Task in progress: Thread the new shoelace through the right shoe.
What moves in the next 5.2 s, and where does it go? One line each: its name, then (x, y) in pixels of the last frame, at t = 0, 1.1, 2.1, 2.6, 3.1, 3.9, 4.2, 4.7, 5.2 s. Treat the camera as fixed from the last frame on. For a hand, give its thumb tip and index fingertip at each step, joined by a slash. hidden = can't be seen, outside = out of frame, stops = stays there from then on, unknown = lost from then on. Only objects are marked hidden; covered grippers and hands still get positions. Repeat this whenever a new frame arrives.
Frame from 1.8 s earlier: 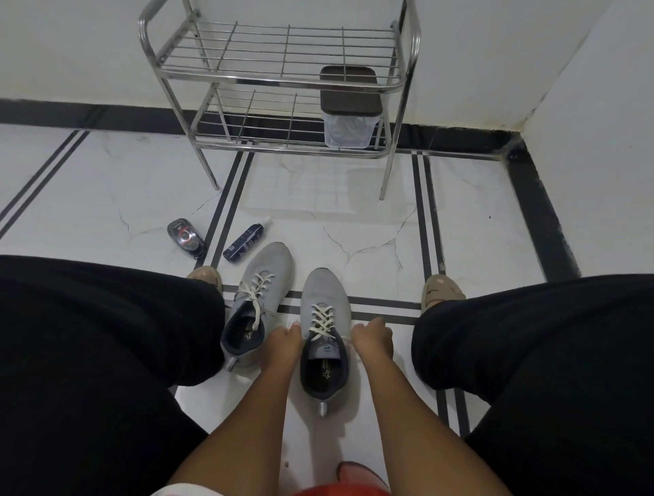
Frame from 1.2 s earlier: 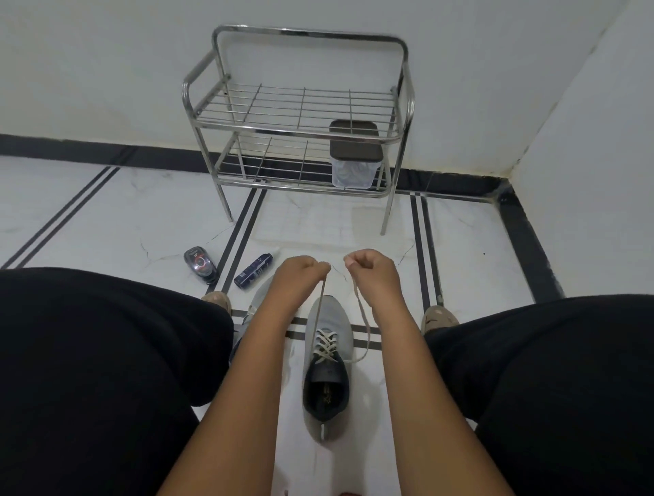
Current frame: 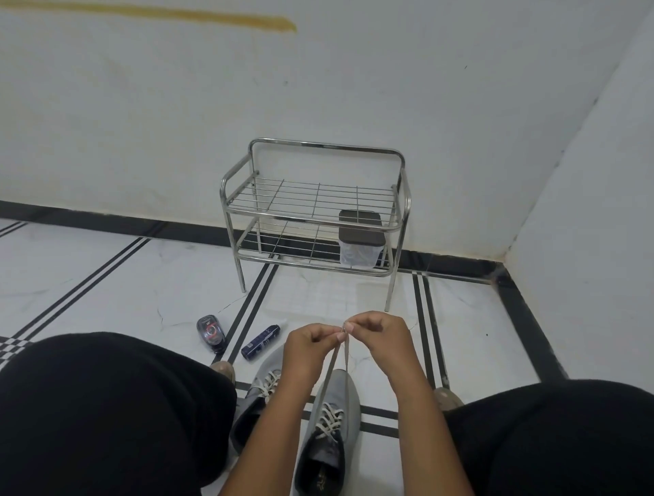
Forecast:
cream shoelace: (331, 407) (329, 419) (328, 422) (329, 420) (330, 421) (329, 425) (329, 423) (332, 407) (330, 404)
left hand: (346, 334)/(343, 332) (308, 432)/(315, 432) (300, 437)/(300, 441) (321, 432)/(315, 441) (317, 421)/(314, 428) (309, 438)/(310, 446) (309, 426)/(303, 438) (333, 346)/(330, 364) (336, 331)/(341, 326)
right hand: (347, 325)/(345, 325) (331, 452)/(341, 459) (349, 448)/(350, 453) (340, 438)/(344, 436) (343, 442)/(349, 437) (351, 443)/(347, 448) (360, 419)/(360, 437) (355, 341)/(349, 363) (355, 325)/(350, 318)

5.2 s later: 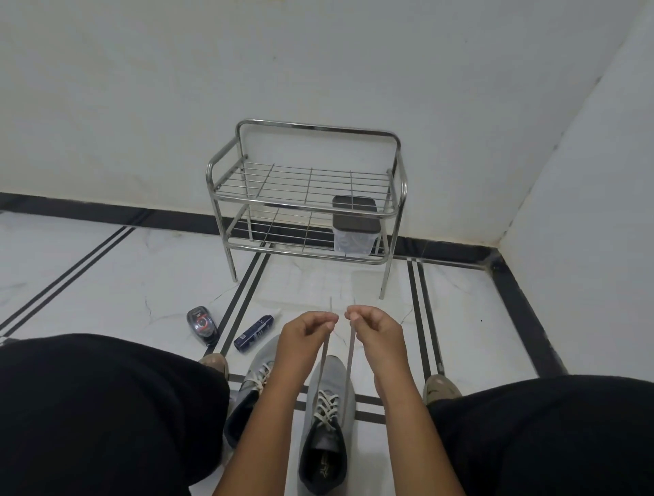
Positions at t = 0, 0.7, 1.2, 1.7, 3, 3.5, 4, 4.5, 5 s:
cream shoelace: (328, 399) (328, 398) (327, 400) (327, 401) (328, 392) (326, 396) (327, 408) (327, 411) (328, 414)
left hand: (333, 324)/(337, 319) (343, 321)/(341, 321) (342, 323)/(342, 321) (341, 322)/(345, 323) (311, 351)/(332, 373) (293, 360)/(303, 357) (303, 404)/(305, 384) (303, 418)/(307, 423) (299, 428)/(298, 424)
right hand: (353, 316)/(347, 309) (344, 314)/(343, 312) (346, 314)/(343, 314) (345, 310)/(341, 309) (332, 357)/(331, 364) (351, 364)/(340, 365) (362, 415)/(365, 406) (332, 421)/(334, 417) (354, 424)/(354, 428)

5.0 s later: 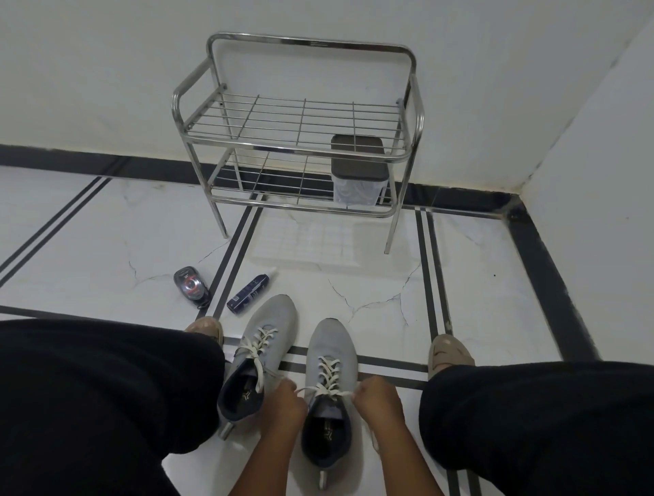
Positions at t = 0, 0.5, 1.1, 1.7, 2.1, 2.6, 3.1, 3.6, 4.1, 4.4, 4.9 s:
left hand: (298, 397)/(297, 391) (299, 390)/(301, 402) (300, 372)/(303, 378) (322, 373)/(331, 365) (321, 372)/(325, 368) (329, 373)/(333, 380) (327, 382)/(324, 389) (319, 392)/(312, 380) (314, 394)/(331, 387) (300, 391)/(306, 392) (312, 393)/(315, 396)
right hand: (356, 393)/(356, 396) (350, 398)/(350, 407) (354, 376)/(352, 376) (336, 375)/(331, 362) (335, 375)/(337, 371) (332, 373)/(325, 370) (324, 371)/(316, 371) (321, 387)/(324, 385) (330, 384)/(327, 379) (344, 389)/(342, 391) (343, 381)/(332, 389)

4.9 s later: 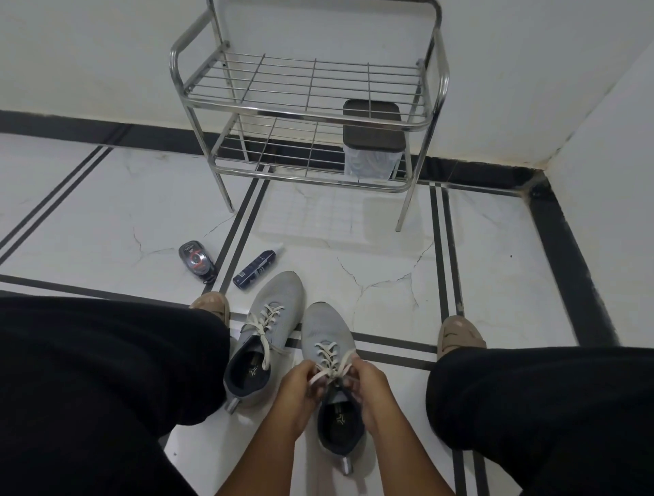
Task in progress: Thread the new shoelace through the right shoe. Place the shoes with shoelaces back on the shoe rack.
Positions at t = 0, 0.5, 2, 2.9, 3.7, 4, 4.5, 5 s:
grey sneaker: (332, 378) (332, 378) (319, 331) (289, 276) (275, 47) (288, 56) stops
grey sneaker: (263, 336) (263, 336) (269, 332) (221, 279) (209, 62) (238, 67) (236, 57) (238, 57)
cream shoelace: (330, 366) (331, 361) (316, 319) (284, 244) outside (292, 17) (285, 21) (288, 24)
left hand: (319, 371)/(321, 375) (303, 362)/(306, 362) (267, 386)/(253, 382) (209, 336)/(214, 345) (176, 50)/(187, 65) (211, 45)/(218, 61) (211, 21)/(217, 52) (241, 52)/(217, 39)
right hand: (350, 361)/(339, 368) (355, 361)/(357, 364) (318, 374)/(324, 372) (298, 313)/(300, 321) (281, 46)/(276, 54) (292, 54)/(289, 54) (271, 36)/(276, 57) (258, 72)/(296, 42)

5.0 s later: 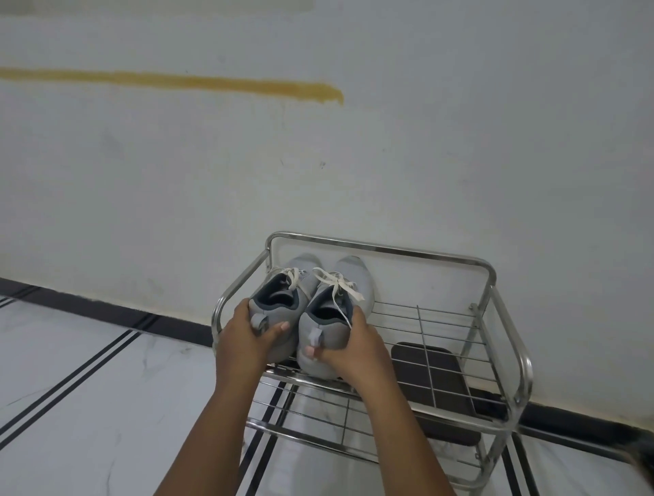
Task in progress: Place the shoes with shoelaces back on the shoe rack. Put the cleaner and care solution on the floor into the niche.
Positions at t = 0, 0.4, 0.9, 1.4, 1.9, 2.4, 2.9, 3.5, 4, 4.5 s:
dark oval shoe polish container: outside outside outside outside outside outside (165, 462) (164, 434) (136, 481) outside
dark blue spray bottle: outside outside outside outside outside outside (238, 468) (215, 442) outside (197, 44)
left hand: (287, 322)/(264, 307) (282, 331)/(263, 312) (228, 391)/(222, 399) outside outside outside outside (163, 450)/(137, 441) (136, 491)/(114, 491) outside
right hand: (302, 347)/(346, 306) (306, 355)/(349, 317) (283, 410)/(291, 421) outside outside outside (218, 479)/(241, 449) (201, 457)/(217, 430) outside/(205, 493) outside/(188, 19)

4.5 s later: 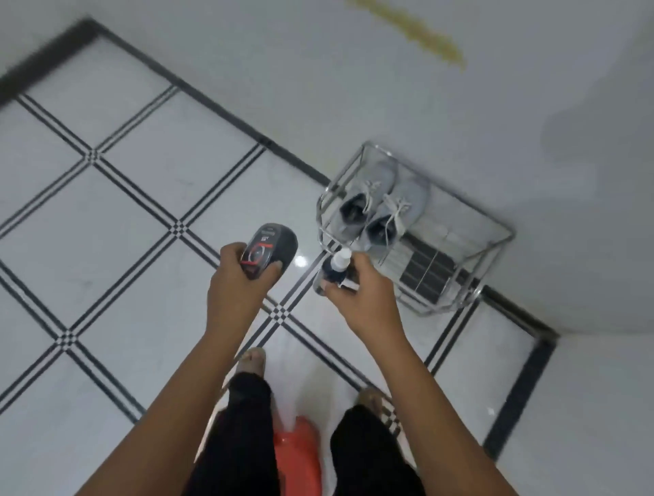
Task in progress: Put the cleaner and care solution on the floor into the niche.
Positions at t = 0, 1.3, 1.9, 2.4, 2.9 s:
dark oval shoe polish container: (268, 252) outside outside outside outside
dark blue spray bottle: (334, 272) outside outside outside outside
left hand: (280, 264)/(253, 248) outside outside outside outside
right hand: (323, 284)/(333, 261) outside outside outside outside

